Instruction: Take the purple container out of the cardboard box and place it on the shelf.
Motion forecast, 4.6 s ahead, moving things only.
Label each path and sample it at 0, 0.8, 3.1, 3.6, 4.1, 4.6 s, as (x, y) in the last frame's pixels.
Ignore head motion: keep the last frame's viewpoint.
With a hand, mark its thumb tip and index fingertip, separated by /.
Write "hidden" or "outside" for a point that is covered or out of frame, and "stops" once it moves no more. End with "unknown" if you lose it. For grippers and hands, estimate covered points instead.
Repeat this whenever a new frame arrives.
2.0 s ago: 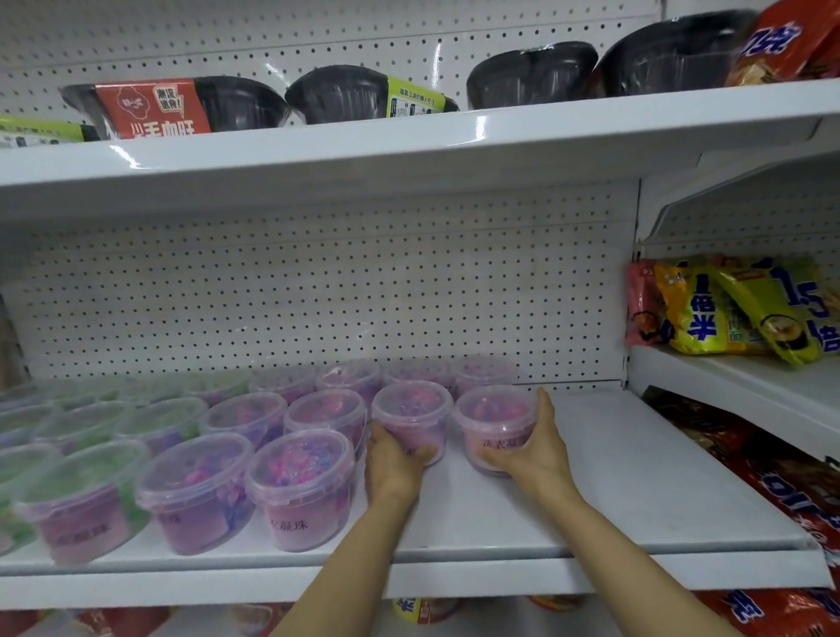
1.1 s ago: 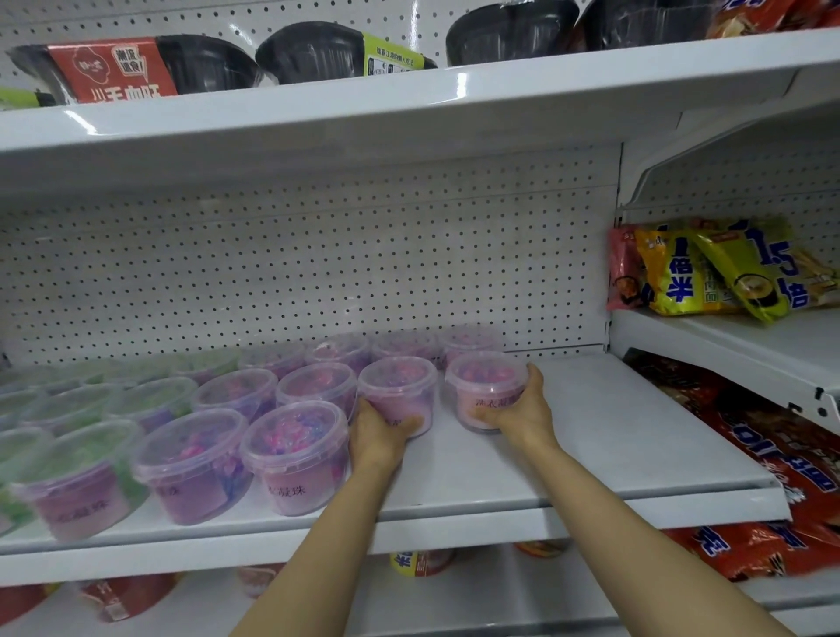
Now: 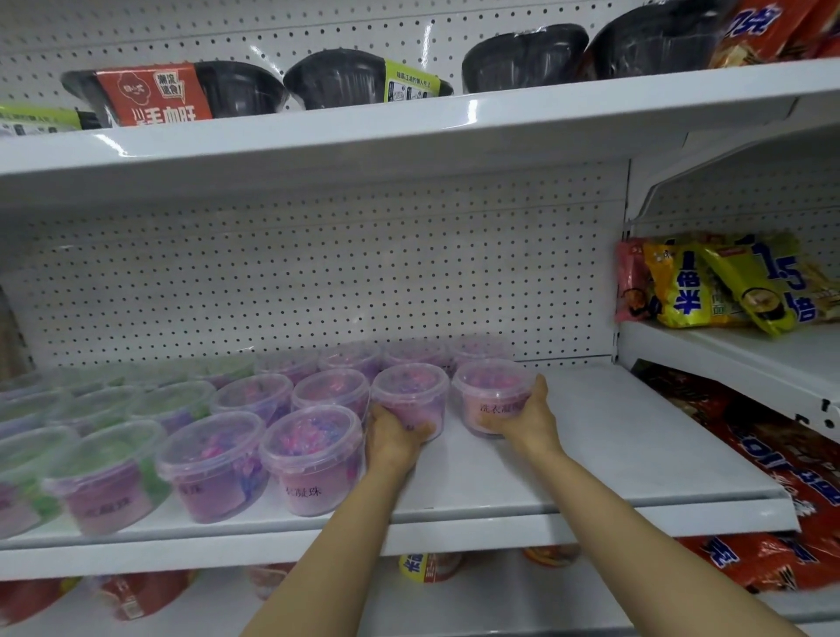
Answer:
left hand: (432, 424)/(382, 400) (403, 500)/(361, 353) outside unknown
right hand: (477, 415)/(535, 373) (490, 487)/(550, 353) unknown

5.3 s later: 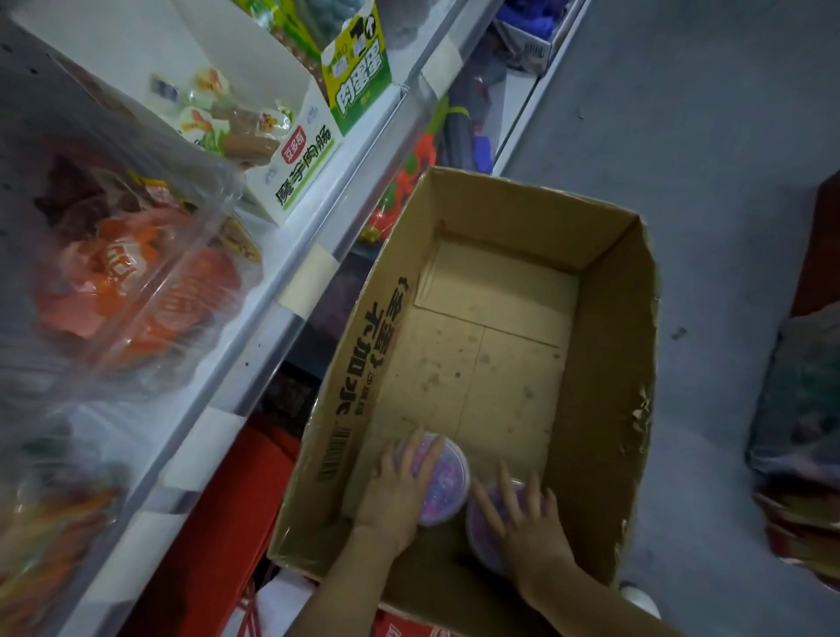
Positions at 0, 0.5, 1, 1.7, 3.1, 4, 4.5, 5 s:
purple lidded plastic tub: (434, 479) (433, 454) (408, 386) hidden hidden hidden hidden hidden
purple lidded plastic tub: (501, 523) (504, 447) (535, 361) hidden hidden hidden hidden hidden
left hand: (420, 515)/(437, 428) (442, 490)/(413, 406) (410, 392)/(386, 342) unknown
right hand: (489, 547)/(473, 477) (497, 491)/(512, 385) (550, 337)/(555, 287) unknown

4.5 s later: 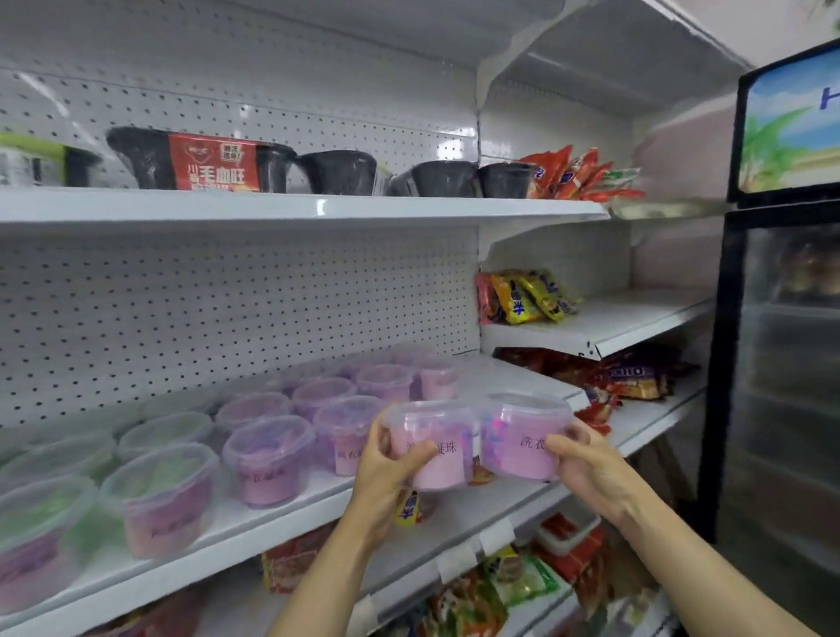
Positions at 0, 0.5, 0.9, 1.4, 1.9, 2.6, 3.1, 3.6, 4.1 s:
purple lidded plastic tub: (432, 445) (437, 411) (431, 410) (419, 411) (416, 412) (416, 412) (416, 412) (415, 412) (431, 408)
purple lidded plastic tub: (525, 437) (500, 393) (487, 394) (475, 395) (474, 396) (473, 395) (473, 394) (474, 394) (480, 393)
left hand: (440, 446)/(410, 412) (460, 412)/(415, 386) (446, 412)/(400, 386) (434, 424)/(395, 406) (428, 424)/(391, 408) (429, 425)/(394, 406) (430, 424)/(394, 407) (428, 426)/(392, 408) (436, 430)/(400, 409)
right hand: (539, 449)/(523, 415) (515, 400)/(500, 376) (510, 401)/(481, 378) (483, 415)/(476, 377) (480, 416)/(479, 375) (474, 416)/(483, 371) (476, 416)/(484, 371) (478, 415)/(488, 370) (480, 411)/(488, 376)

